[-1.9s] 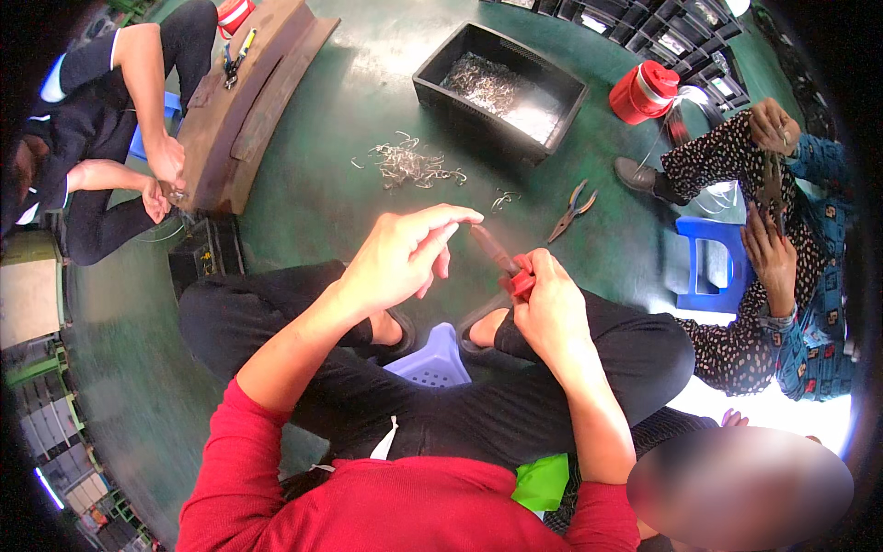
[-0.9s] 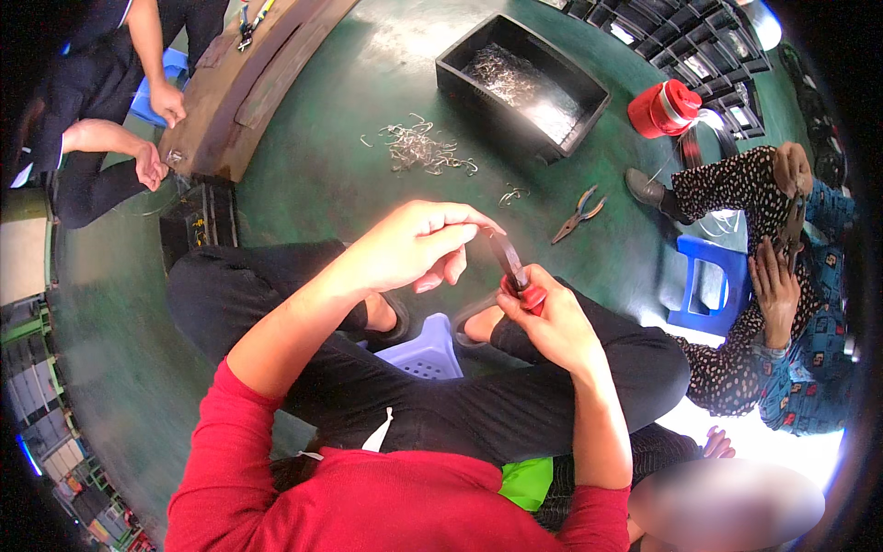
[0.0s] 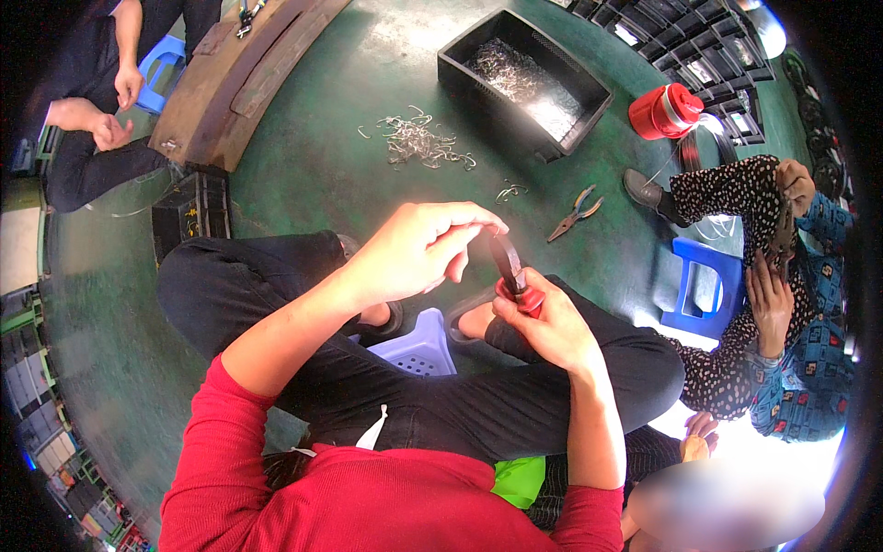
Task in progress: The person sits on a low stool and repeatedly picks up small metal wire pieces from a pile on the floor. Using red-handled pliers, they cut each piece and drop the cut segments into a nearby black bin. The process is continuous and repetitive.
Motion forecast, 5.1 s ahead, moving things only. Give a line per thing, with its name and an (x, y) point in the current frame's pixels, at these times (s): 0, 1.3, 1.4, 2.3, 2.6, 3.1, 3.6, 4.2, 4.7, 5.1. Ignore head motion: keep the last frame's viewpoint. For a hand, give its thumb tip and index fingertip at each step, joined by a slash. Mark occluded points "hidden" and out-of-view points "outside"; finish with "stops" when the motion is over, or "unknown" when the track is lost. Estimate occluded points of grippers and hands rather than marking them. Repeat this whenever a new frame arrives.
red-handled pliers: (519, 287) (526, 286) (526, 285) (530, 277) (499, 310) (519, 284) (536, 278) (556, 270) (530, 276) (536, 275)
small curved wire piece: (493, 229) (498, 236) (498, 236) (488, 207) (491, 227) (476, 220) (495, 225) (498, 228) (500, 222) (505, 225)
left hand: (475, 227)/(500, 229) (483, 244)/(499, 235) (481, 244)/(498, 234) (479, 218)/(491, 213) (478, 209)/(489, 209) (458, 188)/(479, 189) (482, 231)/(488, 246) (485, 227)/(495, 245) (475, 218)/(497, 221) (483, 221)/(501, 224)
right hand: (494, 299)/(503, 291) (498, 282)/(515, 284) (496, 281)/(516, 279) (500, 290)/(509, 281) (481, 319)/(460, 316) (496, 295)/(517, 284) (532, 284)/(547, 268) (565, 277)/(569, 255) (509, 291)/(520, 276) (516, 290)/(527, 277)

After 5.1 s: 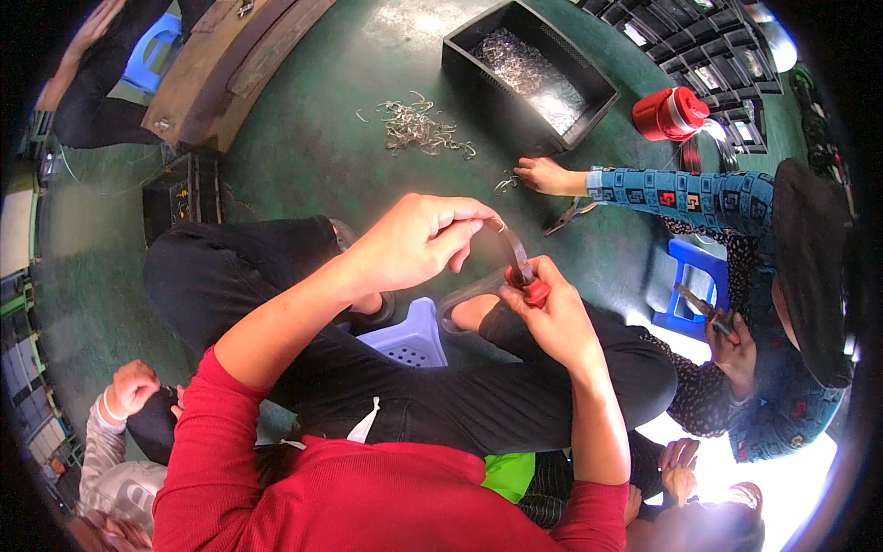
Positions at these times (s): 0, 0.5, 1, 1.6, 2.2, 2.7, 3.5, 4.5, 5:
red-handled pliers: (527, 277) (522, 286) (522, 285) (526, 281) (526, 285) (523, 282) (498, 261) (504, 335) (498, 336)
small curved wire piece: (499, 226) (496, 236) (493, 237) (495, 231) (495, 237) (492, 237) (467, 215) hidden hidden
left hand: (476, 224)/(495, 227) (469, 237)/(490, 233) (464, 242)/(483, 237) (480, 250)/(493, 236) (475, 242)/(492, 243) (470, 249)/(486, 246) (462, 226)/(479, 224) (454, 139)/(457, 136) (483, 181)/(481, 176)
right hand: (506, 291)/(518, 278) (497, 297)/(510, 289) (497, 290)/(515, 286) (512, 276)/(530, 270) (496, 292)/(517, 287) (509, 285)/(524, 281) (505, 281)/(517, 260) (505, 333)/(510, 315) (502, 338)/(504, 321)

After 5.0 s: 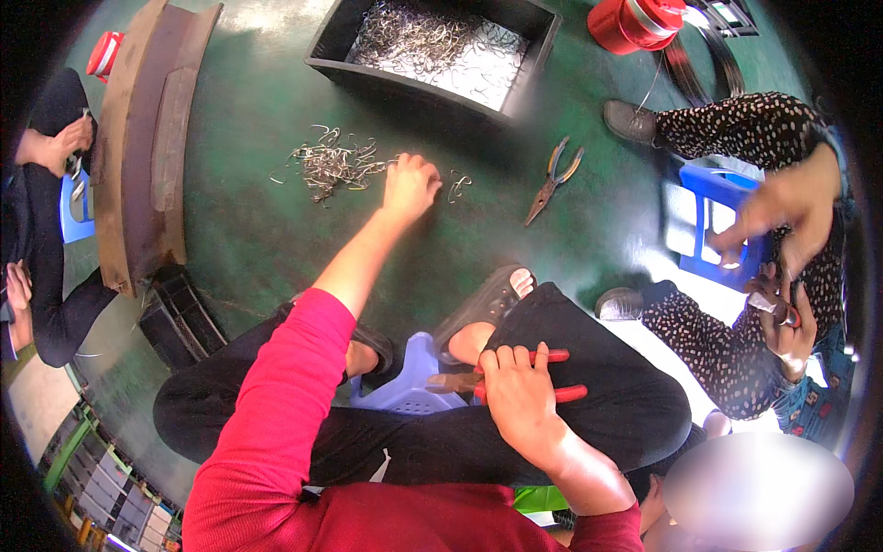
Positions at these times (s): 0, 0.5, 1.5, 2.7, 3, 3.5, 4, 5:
red-handled pliers: (490, 381) (494, 379) (466, 375) (442, 358) (502, 315) (493, 312) (512, 310) (505, 288)
small curved wire piece: hidden (450, 186) (378, 315) (352, 310) (394, 284) (414, 280) (417, 277) (420, 248)
left hand: (436, 183)/(432, 177) (449, 190)/(444, 188) (375, 341)/(383, 334) (360, 314)/(367, 302) (326, 292)/(371, 262) (385, 294)/(391, 319) (389, 275)/(387, 324) (384, 240)/(392, 280)
right hand: (495, 381)/(493, 362) (497, 376)/(497, 360) (430, 396)/(438, 378) (408, 393)/(431, 363) (487, 341)/(522, 314) (479, 334)/(509, 309) (515, 318)/(529, 301) (513, 297)/(523, 282)

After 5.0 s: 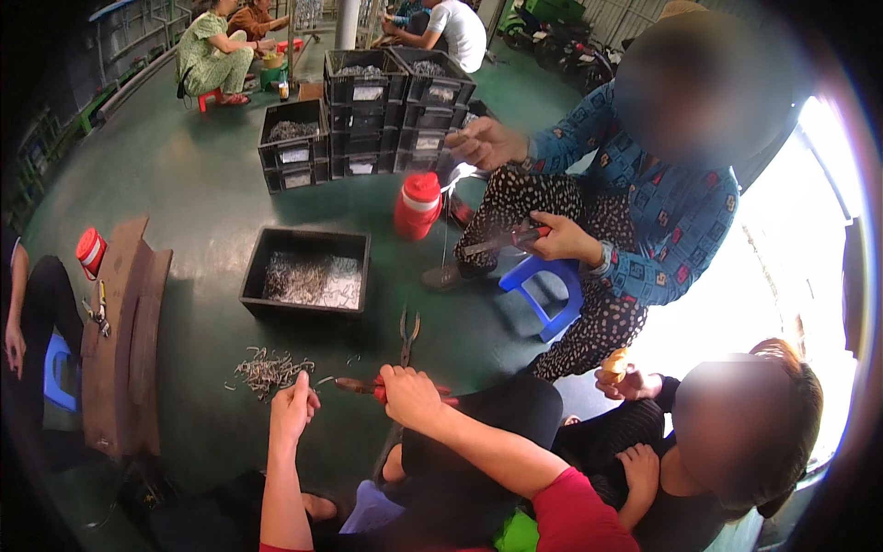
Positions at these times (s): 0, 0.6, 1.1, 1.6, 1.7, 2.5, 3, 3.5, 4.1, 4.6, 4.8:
red-handled pliers: (384, 391) (408, 391) (411, 385) (409, 399) (407, 403) (395, 400) (392, 399) (346, 383) (364, 395) (372, 408) (372, 409)
small curved wire piece: (324, 381) (355, 383) (356, 376) (355, 400) (356, 406) (347, 403) (343, 401) (293, 385) (316, 379) (325, 385) (324, 385)
left hand: (302, 373)/(314, 403) (280, 392)/(282, 376) (317, 411)/(317, 396) (307, 388)/(308, 389) (321, 391)/(323, 387) (345, 405)/(344, 406) (341, 402)/(341, 403) (291, 385)/(292, 384) (307, 385)/(311, 378) (318, 387)/(331, 380) (317, 389)/(330, 382)
right hand: (393, 396)/(391, 381) (412, 397)/(416, 387) (416, 390)/(421, 379) (413, 407)/(415, 392) (412, 412)/(412, 396) (401, 414)/(400, 393) (396, 411)/(397, 393) (349, 394)/(351, 379) (360, 418)/(370, 398) (361, 430)/(372, 420) (359, 431)/(370, 421)

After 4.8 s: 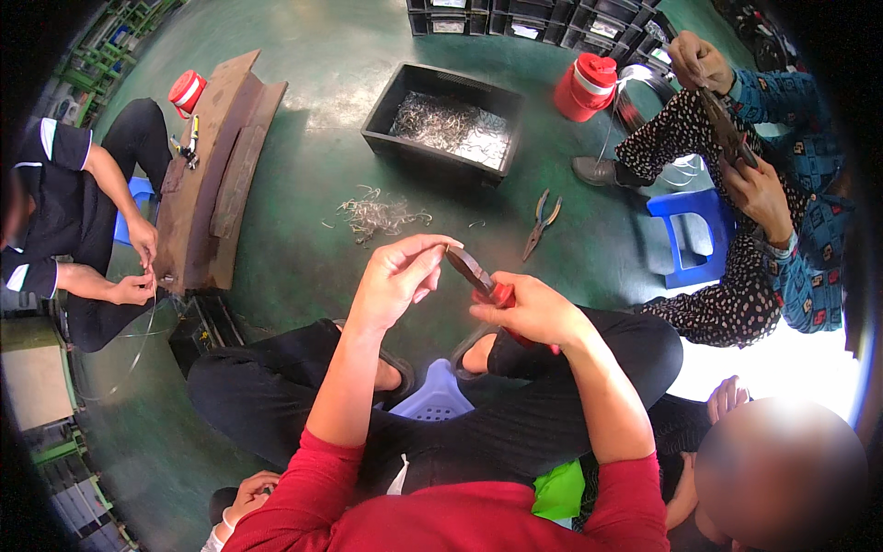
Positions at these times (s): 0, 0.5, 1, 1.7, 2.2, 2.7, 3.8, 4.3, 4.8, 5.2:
red-handled pliers: (493, 291) (501, 284) (514, 279) (527, 273) (520, 269) (489, 293) (496, 312) (495, 308) (515, 302) (506, 265)
small curved wire piece: (447, 246) (455, 249) (466, 251) (483, 240) (475, 236) (428, 209) (387, 223) (398, 227) (406, 227) (425, 217)
left hand: (439, 249)/(456, 245) (446, 258)/(468, 250) (453, 261)/(467, 255) (462, 250)/(471, 240) (460, 244)/(465, 235) (422, 217)/(433, 209) (387, 224)/(390, 221) (396, 228)/(400, 224) (399, 231)/(406, 225) (416, 228)/(424, 218)
right hand: (470, 313)/(483, 303) (482, 305)/(498, 298) (495, 293)/(512, 285) (509, 281)/(522, 275) (511, 270)/(520, 258) (468, 311)/(469, 302) (494, 326)/(495, 315) (509, 325)/(507, 314) (533, 313)/(534, 308) (499, 291)/(498, 275)

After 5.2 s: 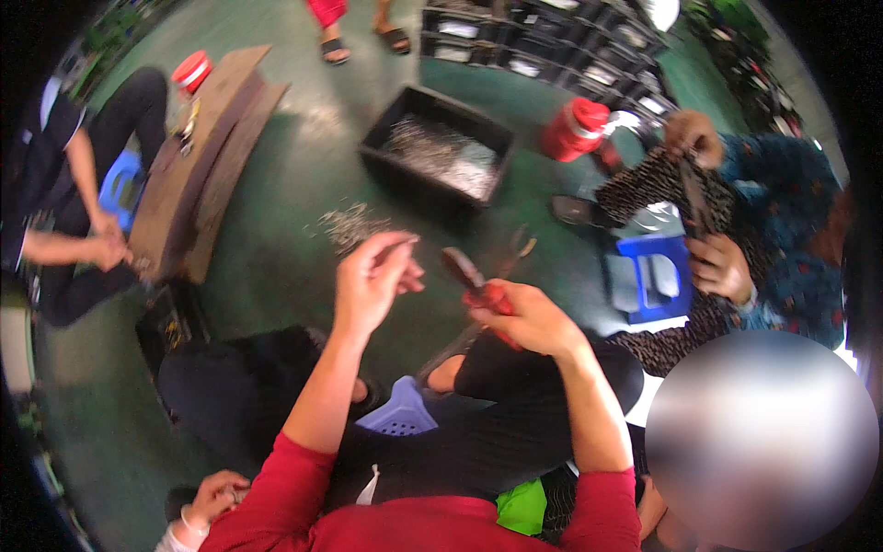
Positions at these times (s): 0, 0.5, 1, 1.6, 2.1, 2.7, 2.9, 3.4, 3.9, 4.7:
red-handled pliers: (483, 293) (473, 291) (473, 296) (469, 304) (468, 303) (483, 295) (498, 308) (501, 349) (507, 365) (502, 359)
small curved wire piece: (413, 239) (427, 249) (431, 259) (420, 273) (423, 274) (446, 262) (438, 262) hidden hidden hidden
pile of wire pieces: (352, 225) (352, 225) (352, 225) (352, 225) (352, 225) (352, 225) (352, 225) (352, 225) (352, 234) (403, 266)
left hand: (403, 248)/(411, 239) (415, 257)/(431, 246) (418, 266)/(435, 259) (422, 280)/(435, 283) (426, 281)/(439, 279) (437, 281)/(449, 259) (432, 280)/(437, 269) (422, 163)/(410, 155) (375, 253)/(373, 233) (401, 282)/(402, 257)
right hand: (475, 316)/(474, 301) (464, 314)/(470, 304) (463, 317)/(472, 302) (470, 314)/(476, 302) (473, 310)/(476, 296) (475, 316)/(480, 301) (500, 325)/(506, 312) (515, 352)/(509, 333) (517, 369)/(509, 351) (513, 359)/(506, 345)

